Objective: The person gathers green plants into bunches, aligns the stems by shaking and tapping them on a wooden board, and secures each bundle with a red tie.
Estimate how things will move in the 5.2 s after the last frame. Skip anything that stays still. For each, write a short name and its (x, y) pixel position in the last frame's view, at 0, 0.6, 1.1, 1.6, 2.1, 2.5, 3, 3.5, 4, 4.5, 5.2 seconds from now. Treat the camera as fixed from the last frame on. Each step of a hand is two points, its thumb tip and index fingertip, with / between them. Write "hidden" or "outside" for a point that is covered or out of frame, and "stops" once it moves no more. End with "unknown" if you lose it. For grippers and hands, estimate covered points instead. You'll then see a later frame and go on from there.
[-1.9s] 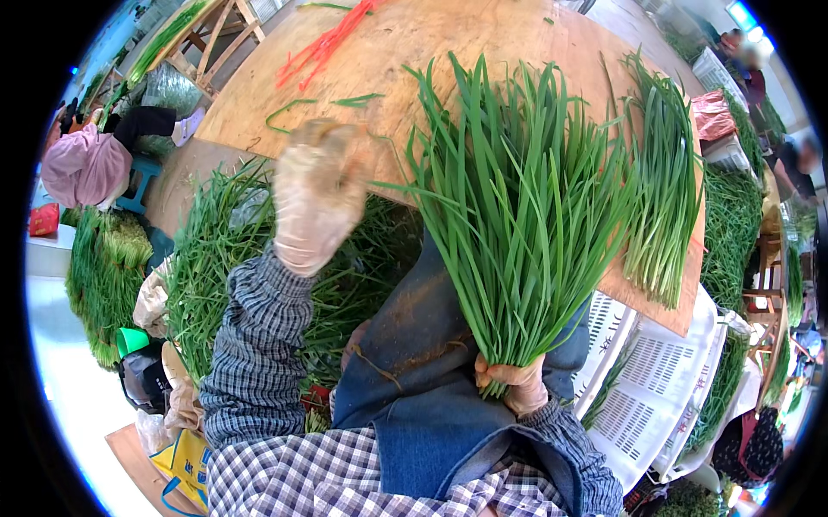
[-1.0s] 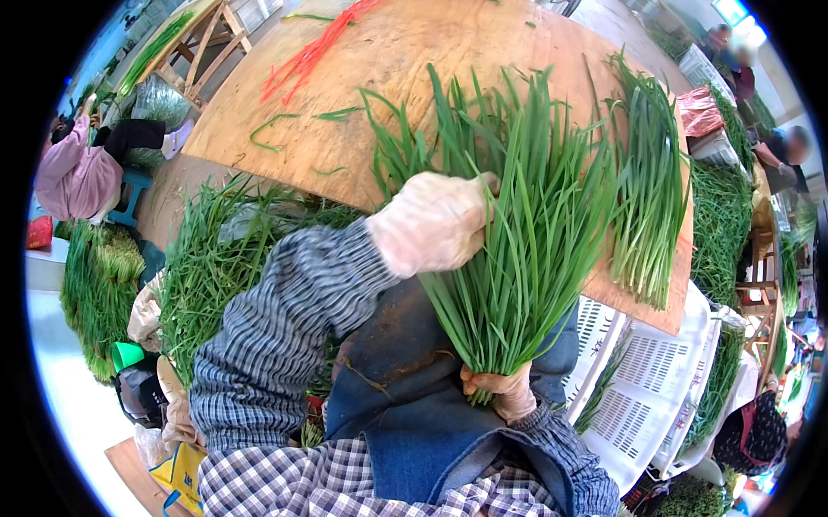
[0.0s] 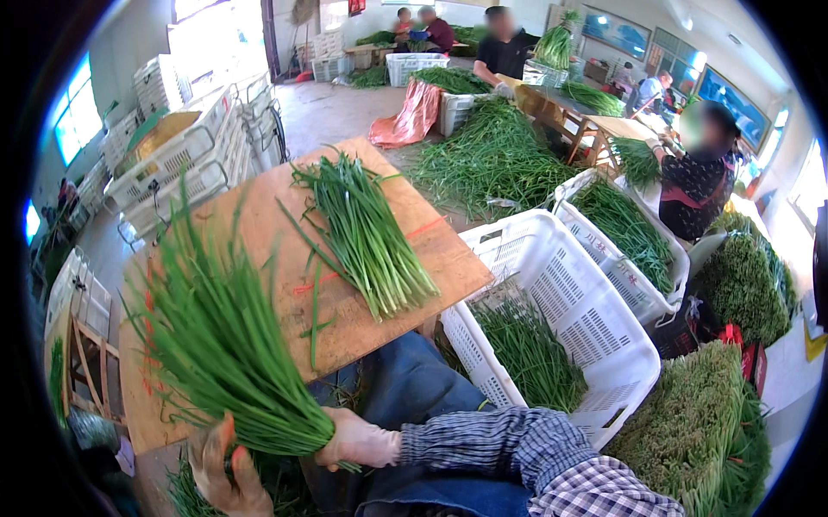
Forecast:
bunch of green chives with cleaned stems: (230, 349) (256, 378) (263, 380) (281, 392) (281, 405) (281, 395) (278, 402) (282, 397) (275, 391) (271, 403) (284, 418)
left hand: (248, 445)/(231, 422) (282, 385)/(257, 370) (90, 353)/(74, 327) (298, 427)/(301, 423) (274, 452)/(271, 446) (324, 448)/(292, 431) (319, 465)/(309, 453) (318, 437)/(312, 445) (336, 457)/(328, 460) (290, 438)/(284, 423) (282, 446)/(289, 429)
right hand: (315, 459)/(301, 435) (315, 477)/(304, 451) (306, 464)/(303, 451) (319, 428)/(301, 434) (326, 420)/(304, 427) (314, 436)/(297, 431) (321, 426)/(303, 431) (315, 409)/(299, 421) (319, 441)/(305, 435) (322, 475)/(307, 460) (349, 430)/(336, 429)

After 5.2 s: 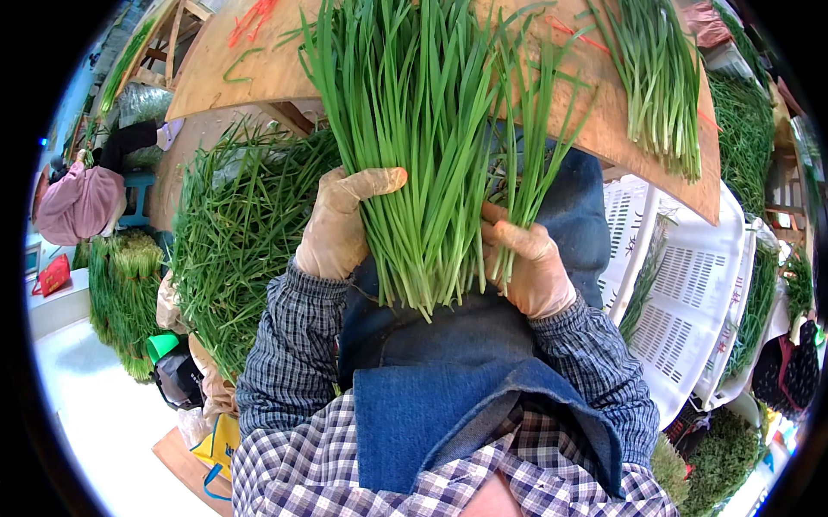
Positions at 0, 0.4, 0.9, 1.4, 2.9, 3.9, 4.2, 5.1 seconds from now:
bunch of green chives with cleaned stems: (417, 142) (419, 132) (420, 120) hidden (641, 48) (683, 75) stops
left hand: (393, 174)/(414, 159) (400, 183)/(417, 164) (419, 196)/(423, 166) outside (647, 27)/(617, 34) (569, 10)/(557, 8) (441, 68)/(465, 46) (603, 262)/(627, 257)
right hand: (504, 222)/(466, 200) (490, 236)/(474, 222) (483, 162)/(473, 145) unknown

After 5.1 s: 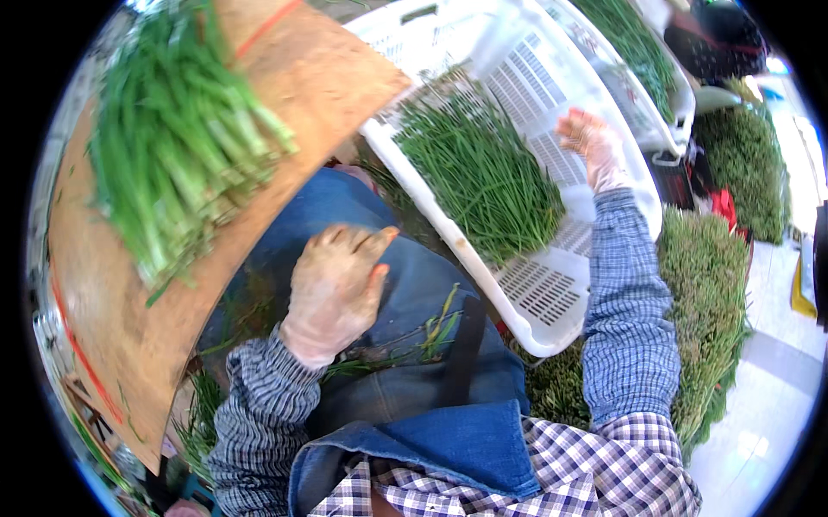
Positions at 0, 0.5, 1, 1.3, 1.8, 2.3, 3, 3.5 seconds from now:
small sprig of chive leaves: hidden hidden (451, 220) (472, 200) (412, 135) hidden hidden hidden
long loose chive stalk: hidden hidden hidden hidden hidden (396, 154) (492, 90) hidden
left hand: (374, 273)/(387, 238) (422, 237)/(428, 217) (428, 242)/(434, 215) (471, 245)/(460, 208) (465, 176)/(443, 164) (187, 497)/(174, 490) (428, 289)/(330, 203) (146, 515)/(131, 510)
right hand: (567, 114)/(565, 112) (477, 247)/(478, 251) (450, 227)/(458, 227) (483, 201)/(477, 204) (472, 241)/(475, 201) (409, 178)/(403, 161) (469, 178)/(455, 176) (486, 173)/(475, 160)

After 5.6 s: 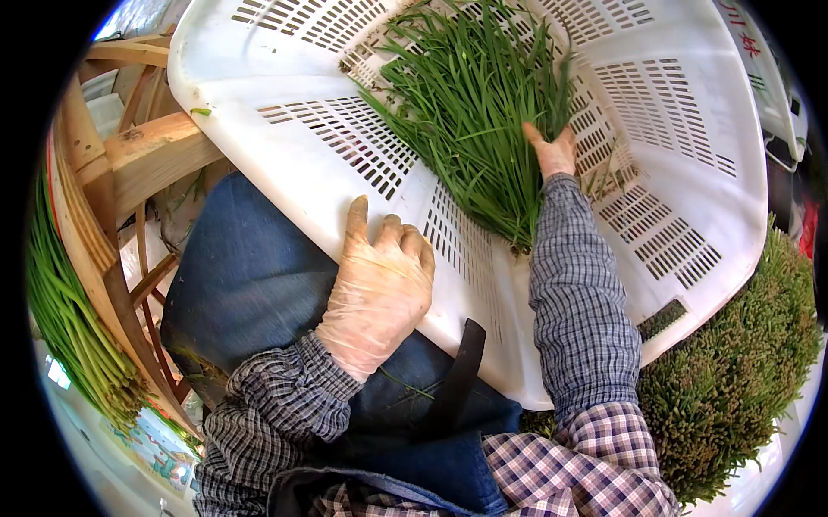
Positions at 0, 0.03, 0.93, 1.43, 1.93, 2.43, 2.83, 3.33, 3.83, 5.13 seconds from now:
bunch of green chives with brown stem ends: (481, 119) (480, 119) (463, 118) (467, 124) (476, 131) (643, 111) hidden (153, 503) (142, 391) (178, 431)
left hand: (406, 275)/(415, 241) (406, 274)/(415, 241) (414, 278)/(417, 245) (416, 278)/(418, 247) (422, 276)/(420, 251) (417, 273)/(420, 240) (345, 431)/(324, 405) (148, 503)/(117, 459) (173, 389)/(166, 373) (397, 277)/(417, 229)
right hand: (523, 125)/(573, 125) (520, 124)/(573, 124) (454, 152)/(490, 99) (446, 159)/(489, 107) (467, 153)/(481, 130) (635, 110)/(644, 95) unknown

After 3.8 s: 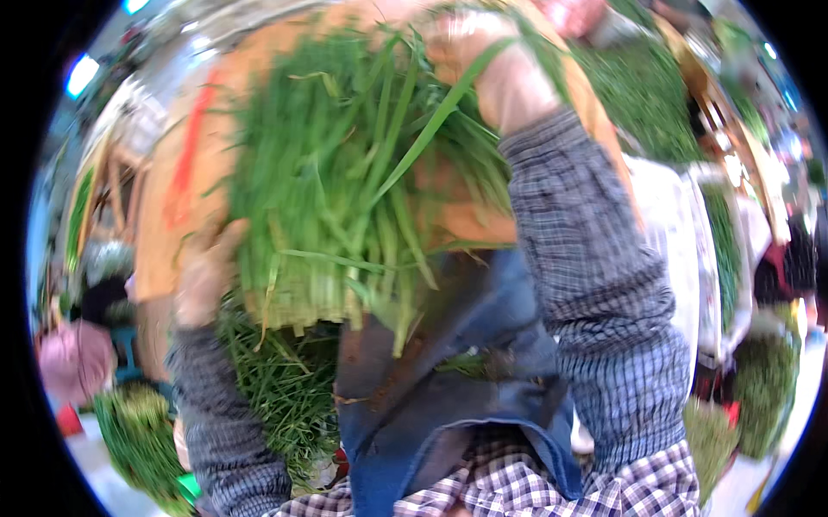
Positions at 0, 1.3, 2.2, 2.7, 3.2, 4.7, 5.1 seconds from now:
bunch of green chives with brown stem ends: (349, 174) (271, 250) stops
few loose chive leaves: hidden (559, 319) (582, 251) (566, 257) (607, 287) (408, 256) (392, 267)
left hand: (227, 233)/(217, 215) (550, 323)/(560, 309) (559, 330)/(559, 316) (559, 330)/(558, 315) (558, 324)/(558, 314) (384, 365)/(371, 354) (392, 326)/(387, 340)
right hand: (416, 46)/(410, 36) (571, 325)/(582, 350) (591, 262)/(590, 252) (559, 268)/(568, 259) (604, 286)/(608, 282) (422, 287)/(428, 288) (401, 290)/(401, 291)

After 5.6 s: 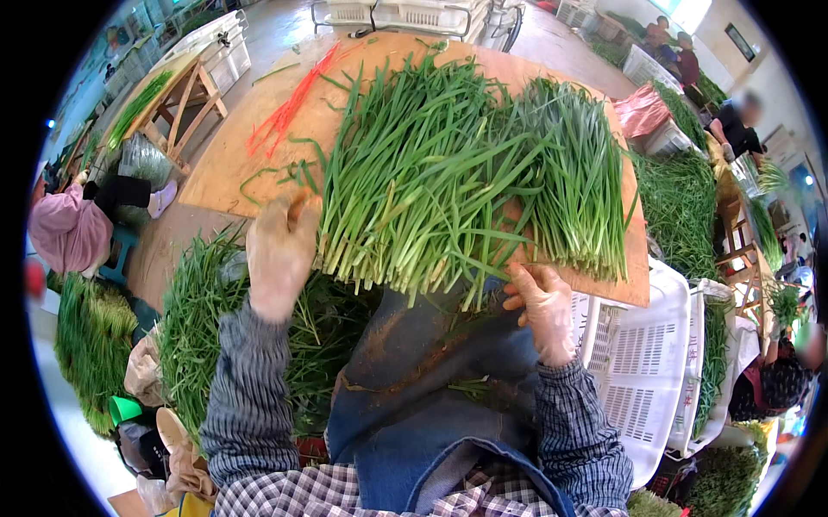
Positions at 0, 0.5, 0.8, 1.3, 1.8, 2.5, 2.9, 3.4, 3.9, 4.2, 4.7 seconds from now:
bunch of green chives with brown stem ends: (414, 181) (424, 176) (377, 233) (374, 248) (372, 261) (353, 231) (392, 42) outside (434, 19) (474, 52) (435, 76)
left hand: (320, 201)/(305, 200) (402, 180)/(360, 155) (351, 290)/(321, 246) (311, 254)/(314, 247) (365, 269)/(374, 251) (387, 243)/(382, 179) outside (434, 20)/outside (438, 26)/outside (277, 62)/(280, 16) (313, 356)/(306, 327)
right hand: (515, 266)/(515, 275) (436, 229)/(452, 221) (409, 335)/(418, 288) (515, 267)/(505, 268) (403, 278)/(408, 268) (385, 199)/(400, 169) outside outside outside outside outside

